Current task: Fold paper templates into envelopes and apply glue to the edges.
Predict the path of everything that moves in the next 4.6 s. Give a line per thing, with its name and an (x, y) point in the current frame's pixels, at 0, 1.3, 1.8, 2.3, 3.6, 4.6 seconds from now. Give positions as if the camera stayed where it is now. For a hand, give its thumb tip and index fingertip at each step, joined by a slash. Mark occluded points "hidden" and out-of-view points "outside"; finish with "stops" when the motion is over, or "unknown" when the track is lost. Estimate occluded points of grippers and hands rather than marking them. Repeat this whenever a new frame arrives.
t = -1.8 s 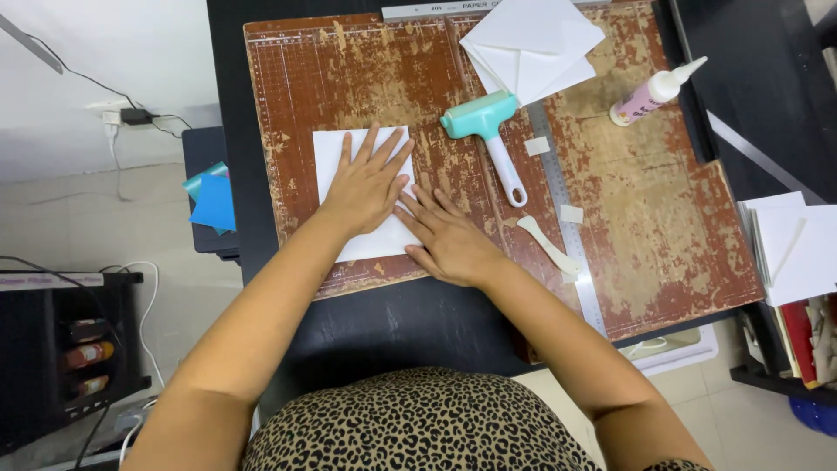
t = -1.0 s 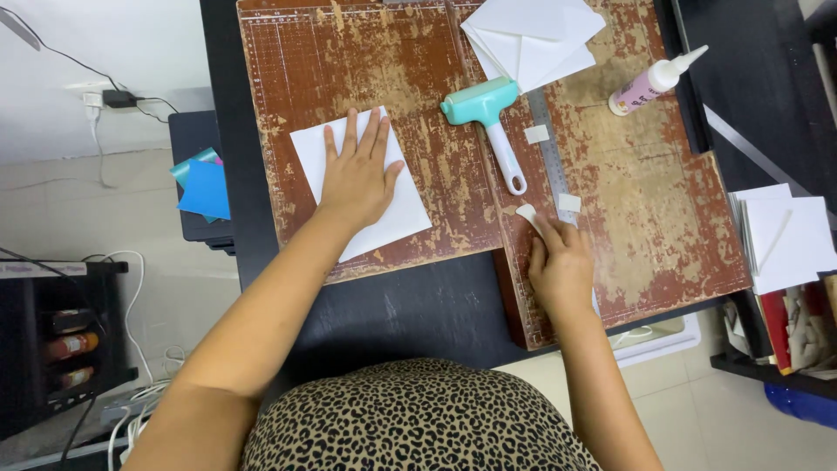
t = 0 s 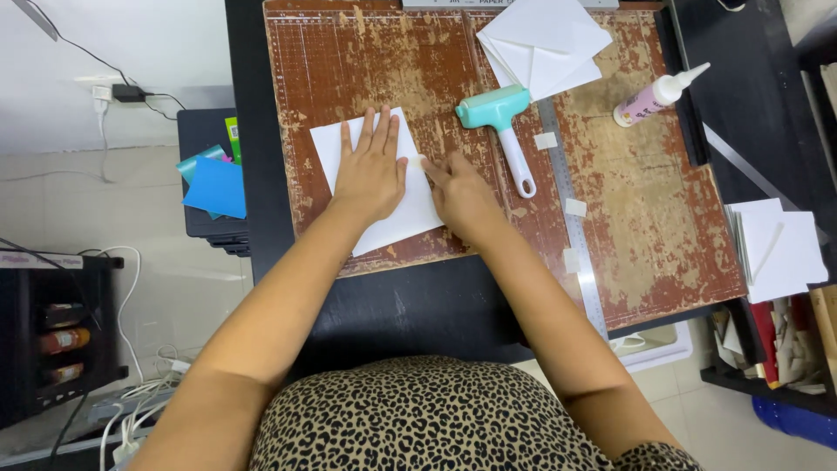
white paper envelope: (377, 181) (376, 181) (372, 177) (344, 194) (338, 191) (365, 203)
white bone folder: (433, 177) (425, 149) (425, 126) (454, 215) (397, 144) (464, 209)
left hand: (404, 159)/(395, 119) (405, 163)/(394, 126) (437, 199)/(405, 143) (415, 200)/(392, 152) (408, 194)/(378, 150) (381, 179)/(371, 152)
right hand: (438, 186)/(423, 166) (425, 157)/(411, 134) (427, 135)/(419, 111) (459, 229)/(447, 213) (400, 145)/(385, 132) (466, 225)/(451, 204)

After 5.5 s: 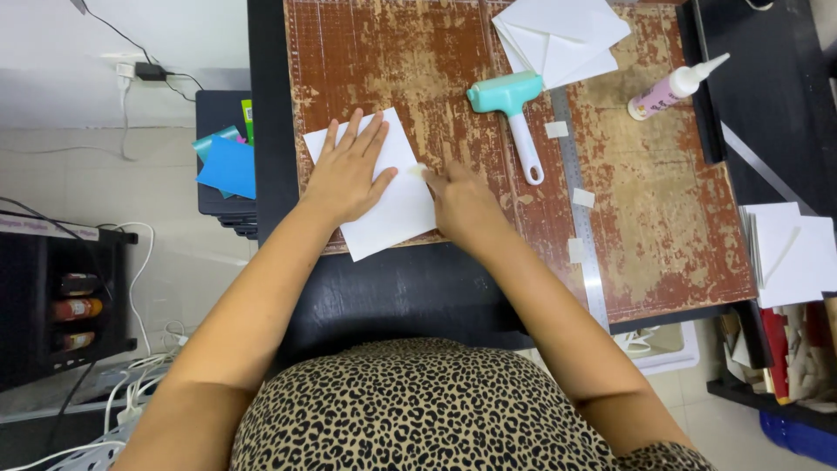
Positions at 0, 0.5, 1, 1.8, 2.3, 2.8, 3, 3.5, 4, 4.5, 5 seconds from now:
white paper envelope: (373, 183) (361, 167) (359, 177) (362, 177) (365, 181) (363, 192) (355, 203) (307, 160) (340, 112) (383, 120) (366, 38)
white bone folder: (432, 182) (477, 222) (443, 167) (432, 252) (600, 223) hidden hidden hidden (603, 235) stops
stack of white envelopes: (560, 34) (560, 34) (560, 34) (560, 34) (560, 34) (560, 25) (562, 18) (562, 18) (438, 105) (389, 153) (369, 65)
teal roller with white handle: (513, 111) (513, 111) (513, 111) (513, 111) (513, 111) (513, 111) (513, 111) (513, 111) (513, 111) (509, 113) (685, 195)
left hand: (396, 170)/(385, 126) (400, 168)/(340, 120) (403, 172)/(416, 143) (404, 165)/(413, 136) (353, 213)/(299, 154) (330, 225)/(300, 198) (306, 219)/(275, 209) (287, 217)/(280, 186) (313, 164)/(311, 134) (347, 142)/(328, 126) (365, 103)/(322, 59)
right hand: (438, 191)/(424, 176) (484, 243)/(471, 218) (447, 184)/(441, 158) (435, 276)/(427, 243) (601, 238)/(609, 208) (594, 49)/(615, 21) (576, 38)/(609, 7) (593, 34)/(609, 34) (459, 116)/(482, 79) (519, 141)/(528, 110) (669, 222)/(696, 205)

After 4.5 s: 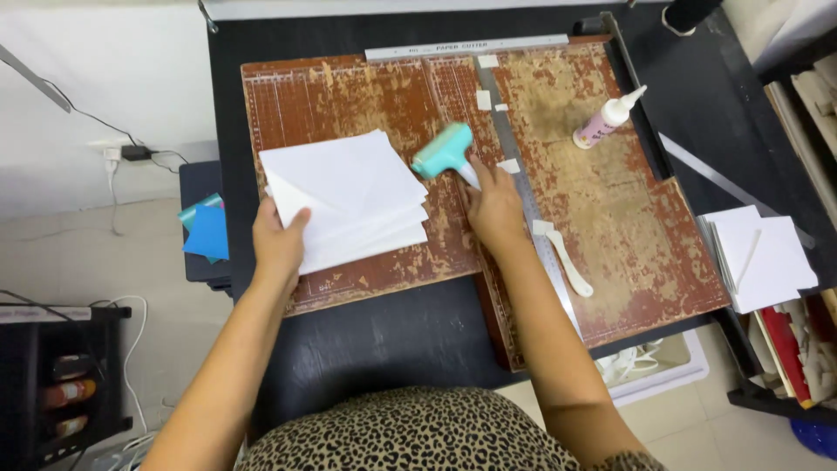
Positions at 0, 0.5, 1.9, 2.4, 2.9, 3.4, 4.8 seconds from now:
white paper envelope: (339, 186) (311, 118) (324, 129) (324, 129) (312, 127) (308, 178) (433, 224)
stack of white envelopes: (351, 213) (321, 138) stops
teal roller with white handle: (458, 164) (642, 217) stops
glue bottle with pink label: (603, 123) (603, 123) (533, 317) (636, 321) (630, 287) (633, 289) (673, 168)
small translucent glue cap: (638, 93) (638, 93) (530, 213) (571, 213) (574, 224) stops
left hand: (309, 209)/(290, 195) (321, 172)/(277, 138) (538, 221)/(532, 207) (569, 221)/(571, 183) (329, 168)/(276, 143) (348, 197)/(329, 188) (482, 262)/(483, 223)
right hand: (472, 188)/(476, 159) (632, 244)/(655, 225) (521, 332)/(517, 317) (598, 321)/(635, 307) (597, 290)/(642, 278) (607, 345)/(655, 334) (663, 167)/(713, 148)

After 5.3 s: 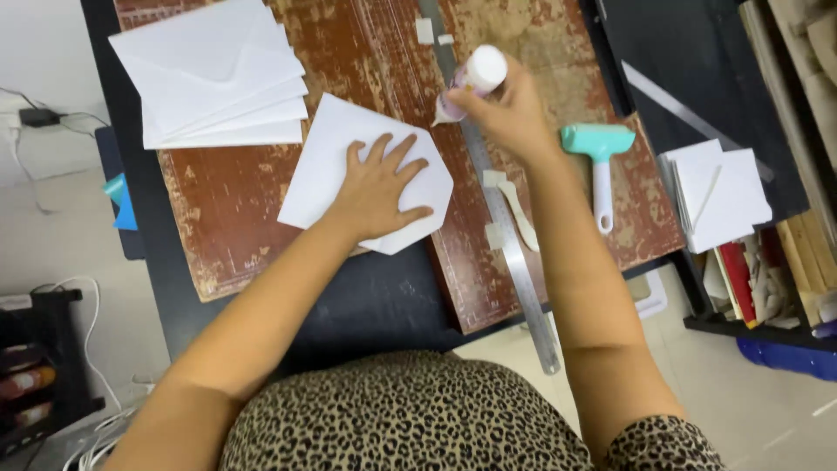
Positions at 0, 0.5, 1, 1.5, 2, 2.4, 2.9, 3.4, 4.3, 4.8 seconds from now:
glue bottle with pink label: (471, 84) (451, 83) (449, 86) (449, 87) (448, 88) (452, 90) (462, 102) (474, 122) (506, 146) (435, 184)
left hand: (432, 213)/(424, 163) (433, 210)/(427, 159) (433, 209)/(428, 158) (433, 209)/(427, 158) (433, 208)/(427, 158) (433, 209)/(428, 158) (434, 208)/(428, 158) (434, 208)/(428, 157) (410, 187)/(402, 138) (415, 184)/(394, 117)
right hand: (450, 97)/(459, 78) (433, 91)/(451, 71) (430, 94)/(446, 78) (430, 94)/(446, 76) (428, 96)/(444, 78) (433, 98)/(448, 80) (443, 110)/(459, 91) (457, 128)/(472, 115) (498, 148)/(510, 129) (417, 198)/(431, 177)

